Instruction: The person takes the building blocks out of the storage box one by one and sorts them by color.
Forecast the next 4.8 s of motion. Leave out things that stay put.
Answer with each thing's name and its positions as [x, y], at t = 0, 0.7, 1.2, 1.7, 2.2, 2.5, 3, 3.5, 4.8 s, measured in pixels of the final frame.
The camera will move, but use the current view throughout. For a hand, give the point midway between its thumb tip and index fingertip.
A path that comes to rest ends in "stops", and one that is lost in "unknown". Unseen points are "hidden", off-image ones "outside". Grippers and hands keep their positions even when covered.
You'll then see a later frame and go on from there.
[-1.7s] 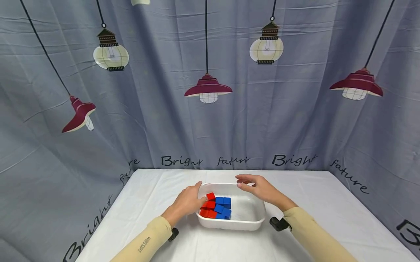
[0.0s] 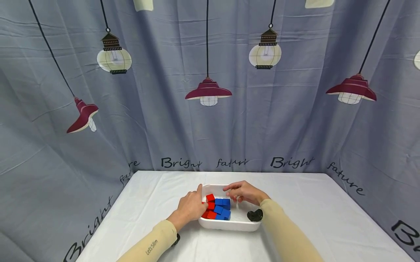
blue cube block: [226, 203] [226, 203] [226, 203] [227, 204] [226, 203] [226, 203] [227, 201] [229, 195] [258, 184]
right hand: [230, 192] [229, 197] [230, 201] [231, 203] [232, 205] [232, 205] [231, 201] [233, 195] [262, 183]

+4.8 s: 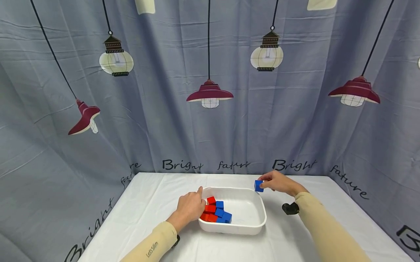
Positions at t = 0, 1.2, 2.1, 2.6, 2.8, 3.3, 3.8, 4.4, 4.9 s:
blue cube block: [259, 186] [271, 201] stops
right hand: [263, 185] [277, 199] [277, 201] [276, 201] [276, 201] [275, 195] [267, 188] [258, 183] [248, 181]

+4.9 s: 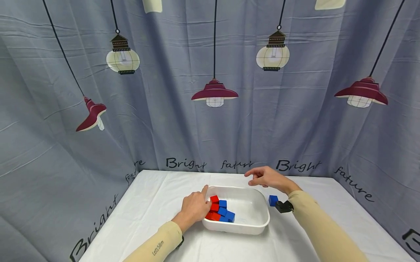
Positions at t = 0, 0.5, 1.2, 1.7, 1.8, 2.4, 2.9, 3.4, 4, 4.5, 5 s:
right hand: [252, 180] [240, 181] [230, 188] [228, 194] [228, 194] [228, 200] [229, 202] [230, 204] [230, 204] [231, 204] [232, 201]

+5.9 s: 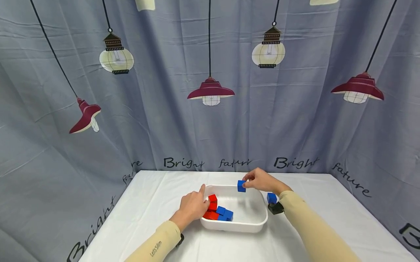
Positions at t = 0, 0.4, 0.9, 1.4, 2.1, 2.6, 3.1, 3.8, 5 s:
blue cube block: [241, 186] [251, 183] [264, 184] [275, 186] [285, 197] [283, 199] [280, 199] stops
right hand: [247, 185] [257, 182] [270, 182] [282, 184] [292, 195] [290, 199] [288, 198] [287, 197] [268, 185]

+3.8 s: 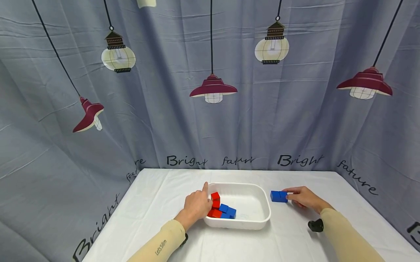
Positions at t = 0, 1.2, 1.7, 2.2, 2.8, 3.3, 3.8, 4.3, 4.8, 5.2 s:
right hand: [290, 195] [271, 183] [256, 186] [243, 189] [234, 194] [232, 200] [234, 207] [235, 209] [236, 207] [240, 206]

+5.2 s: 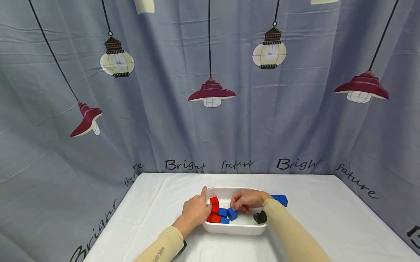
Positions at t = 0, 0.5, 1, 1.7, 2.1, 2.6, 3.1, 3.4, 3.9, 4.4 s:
blue cube block: [232, 214] [231, 212] [231, 212] [232, 212] [233, 207] [235, 202] [244, 194] [249, 190] [261, 186] [273, 187]
right hand: [239, 210] [238, 209] [238, 212] [238, 210] [238, 205] [241, 200] [249, 192] [255, 189] [267, 184] [279, 184]

